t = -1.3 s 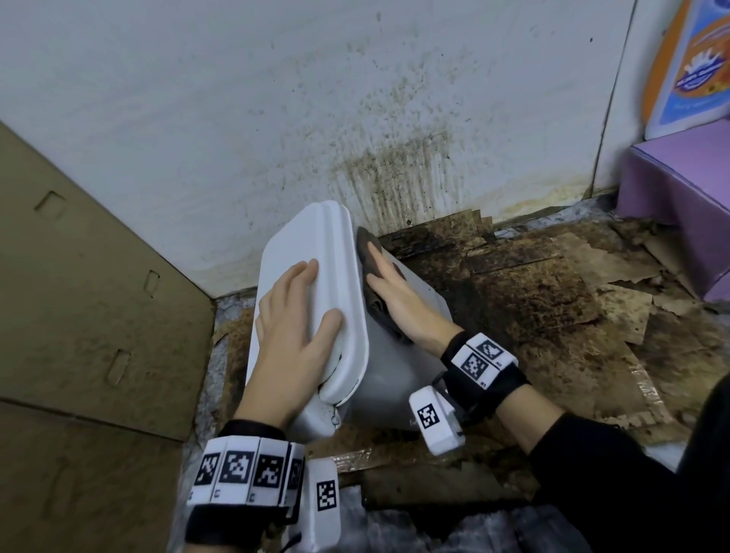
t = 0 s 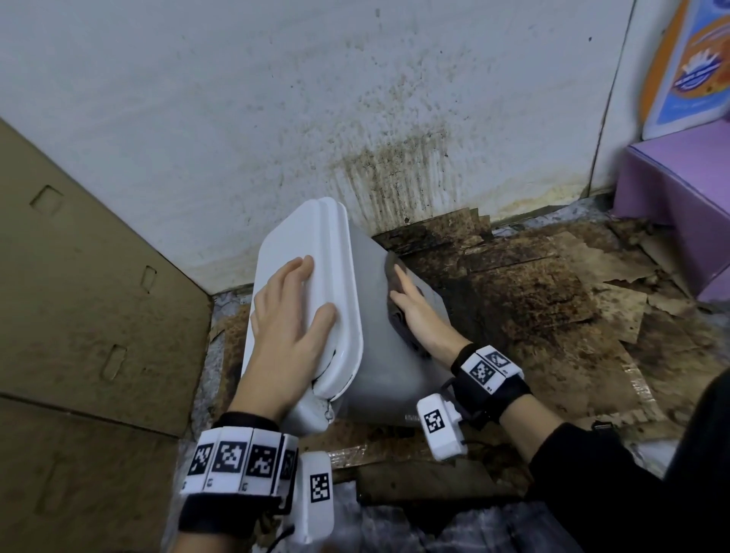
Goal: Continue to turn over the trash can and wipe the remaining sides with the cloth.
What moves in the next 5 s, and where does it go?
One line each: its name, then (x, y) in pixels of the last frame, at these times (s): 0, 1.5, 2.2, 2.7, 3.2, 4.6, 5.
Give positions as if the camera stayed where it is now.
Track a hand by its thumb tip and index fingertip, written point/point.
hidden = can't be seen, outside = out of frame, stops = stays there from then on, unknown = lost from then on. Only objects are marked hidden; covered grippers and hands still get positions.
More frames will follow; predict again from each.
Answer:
gray trash can with white lid: (346, 319) (353, 320) (360, 317) stops
dark brown cloth: (398, 302) (378, 327) (444, 374) (393, 330) (369, 309) (396, 288) (383, 316)
left hand: (327, 304)/(315, 260) (335, 305)/(321, 259) (351, 287)/(338, 250) (355, 282)/(347, 246) (335, 284)/(338, 248) (358, 280)/(356, 243) (347, 283)/(347, 244)
right hand: (386, 285)/(392, 259) (388, 351)/(379, 309) (457, 377)/(454, 345) (406, 343)/(408, 301) (369, 332)/(365, 286) (386, 307)/(391, 257) (381, 327)/(386, 279)

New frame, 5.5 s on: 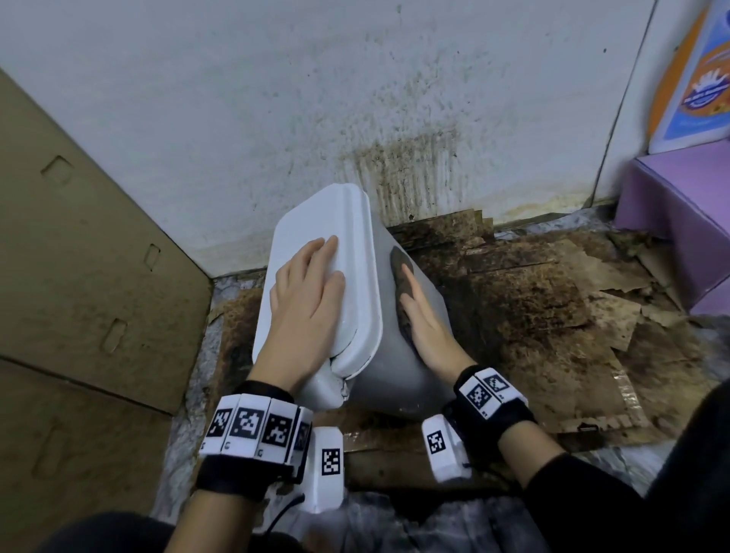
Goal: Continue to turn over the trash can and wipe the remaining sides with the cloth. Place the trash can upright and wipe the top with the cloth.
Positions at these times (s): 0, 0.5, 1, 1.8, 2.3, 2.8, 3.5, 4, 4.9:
gray trash can with white lid: (351, 303) (352, 300) (349, 298) (357, 300) (356, 304) (360, 305) (391, 309) (413, 309) (415, 301)
dark brown cloth: (401, 291) (440, 316) (411, 293) (431, 319) (400, 312) (428, 345) (457, 264) (486, 254) (483, 295)
left hand: (335, 271)/(337, 237) (331, 273)/(334, 238) (321, 273)/(326, 240) (331, 273)/(334, 240) (327, 274)/(332, 240) (340, 270)/(342, 236) (362, 251)/(379, 226) (389, 283)/(344, 291) (370, 269)/(325, 242)
right hand: (403, 289)/(403, 262) (436, 301)/(439, 287) (406, 272)/(409, 252) (427, 303)/(430, 283) (410, 324)/(400, 291) (432, 353)/(432, 324) (452, 267)/(462, 229) (432, 280)/(466, 216) (422, 290)/(505, 243)

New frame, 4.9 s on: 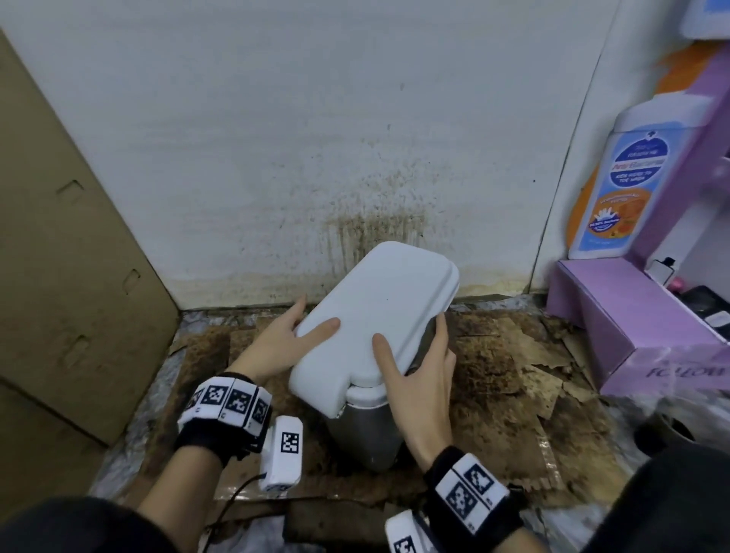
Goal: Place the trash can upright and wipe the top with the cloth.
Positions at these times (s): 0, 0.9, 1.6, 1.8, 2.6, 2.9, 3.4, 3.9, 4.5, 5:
gray trash can with white lid: (374, 345) (370, 340) (378, 340) (379, 342) (384, 341) (379, 341) (383, 344) (352, 339) (306, 333) (298, 337)
dark brown cloth: (425, 345) (454, 269) (480, 333) (490, 323) (335, 286) (369, 280) (477, 322) (435, 301) (336, 269) (369, 310)
left hand: (342, 315)/(307, 289) (324, 337)/(289, 348) (300, 287)/(282, 288) (297, 288)/(276, 282) (292, 310)/(288, 283) (294, 311)/(289, 283) (292, 310)/(288, 281) (339, 291)/(337, 270) (317, 271)/(303, 240) (287, 273)/(276, 240)
right hand: (380, 335)/(446, 309) (424, 265)/(445, 247) (458, 319)/(494, 309) (488, 321)/(509, 308) (307, 307)/(319, 273) (363, 300)/(361, 272) (480, 303)/(461, 298) (444, 289)/(433, 273) (340, 284)/(341, 259) (372, 325)/(372, 307)

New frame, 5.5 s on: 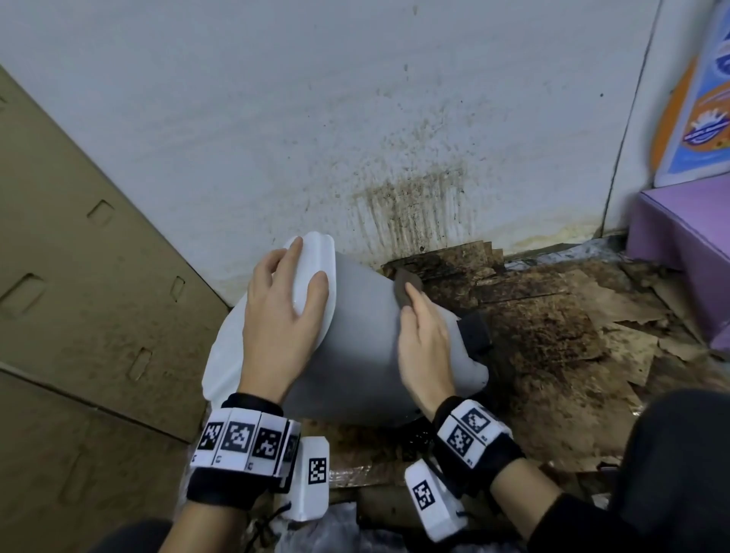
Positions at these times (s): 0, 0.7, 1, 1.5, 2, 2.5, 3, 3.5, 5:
dark brown cloth: (406, 290) (431, 302) (366, 269) (426, 301) (363, 263) (429, 303) (369, 290) (436, 320) (352, 259)
left hand: (315, 275)/(298, 237) (313, 275)/(297, 238) (334, 277)/(314, 238) (325, 278)/(308, 240) (334, 277)/(315, 239) (327, 275)/(312, 237) (321, 277)/(305, 238) (316, 275)/(302, 238) (315, 280)/(314, 253)
right hand: (409, 305)/(409, 281) (434, 315)/(433, 294) (376, 283)/(369, 252) (433, 306)/(428, 284) (367, 283)/(357, 248) (437, 323)/(433, 298) (378, 334)/(374, 293) (439, 347)/(436, 316) (352, 278)/(353, 240)

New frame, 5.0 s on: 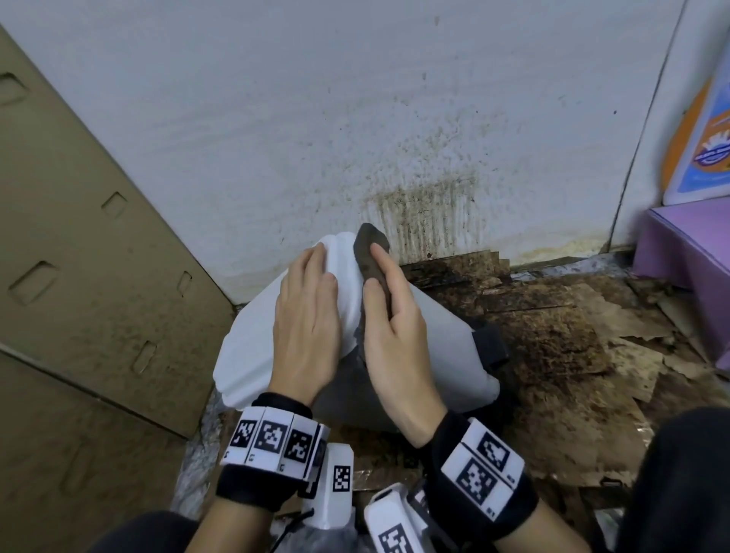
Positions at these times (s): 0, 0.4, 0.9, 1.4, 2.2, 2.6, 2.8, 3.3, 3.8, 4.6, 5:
gray trash can with white lid: (348, 340) (343, 339) (360, 340) (407, 333) (428, 341) (422, 340) (425, 338) (427, 338) (431, 336) (460, 321) (461, 323)
dark brown cloth: (371, 260) (370, 238) (412, 254) (510, 264) (564, 301) (558, 331) (549, 314) (531, 265) (545, 280) (563, 299) (534, 272)
left hand: (332, 279)/(331, 253) (336, 284)/(343, 252) (332, 269)/(337, 230) (321, 310)/(303, 296) (336, 293)/(291, 310) (332, 278)/(306, 290) (360, 288)/(306, 301) (389, 308)/(377, 316) (407, 313)/(352, 301) (415, 284)/(390, 286) (440, 305)/(383, 293)
right hand: (370, 279)/(372, 242) (372, 254)/(371, 223) (413, 274)/(414, 235) (486, 266)/(501, 230) (516, 300)/(556, 258) (498, 330)/(591, 298) (519, 302)/(566, 288) (504, 263)/(515, 244) (505, 285)/(523, 254) (527, 284)/(561, 269) (510, 267)/(513, 254)

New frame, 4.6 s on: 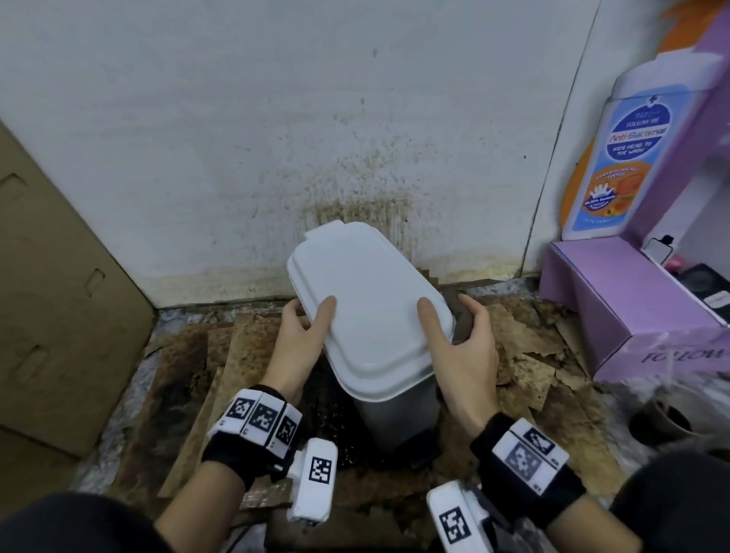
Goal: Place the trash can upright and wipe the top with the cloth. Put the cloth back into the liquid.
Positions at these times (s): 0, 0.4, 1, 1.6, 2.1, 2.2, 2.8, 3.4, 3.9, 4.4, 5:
gray trash can with white lid: (374, 334) (375, 335) (354, 340) (349, 347) stops
dark brown cloth: (459, 317) (439, 291) (425, 316) (422, 312) (331, 322) (330, 332) (345, 333) (358, 332) (394, 315) (683, 266) outside
left hand: (332, 297)/(311, 298) (351, 318)/(302, 304) (313, 316)/(309, 290) (305, 319)/(294, 299) (282, 317)/(302, 309) (274, 315)/(301, 312) (313, 334)/(319, 318) (334, 337)/(322, 325) (362, 320)/(348, 308) (619, 259)/(604, 236) outside
right hand: (427, 303)/(461, 290) (416, 286)/(425, 274) (393, 316)/(424, 293) (423, 304)/(425, 286) (332, 340)/(323, 287) (327, 350)/(320, 291) (345, 363)/(355, 315) (375, 346)/(396, 315) (421, 326)/(429, 303) outside outside

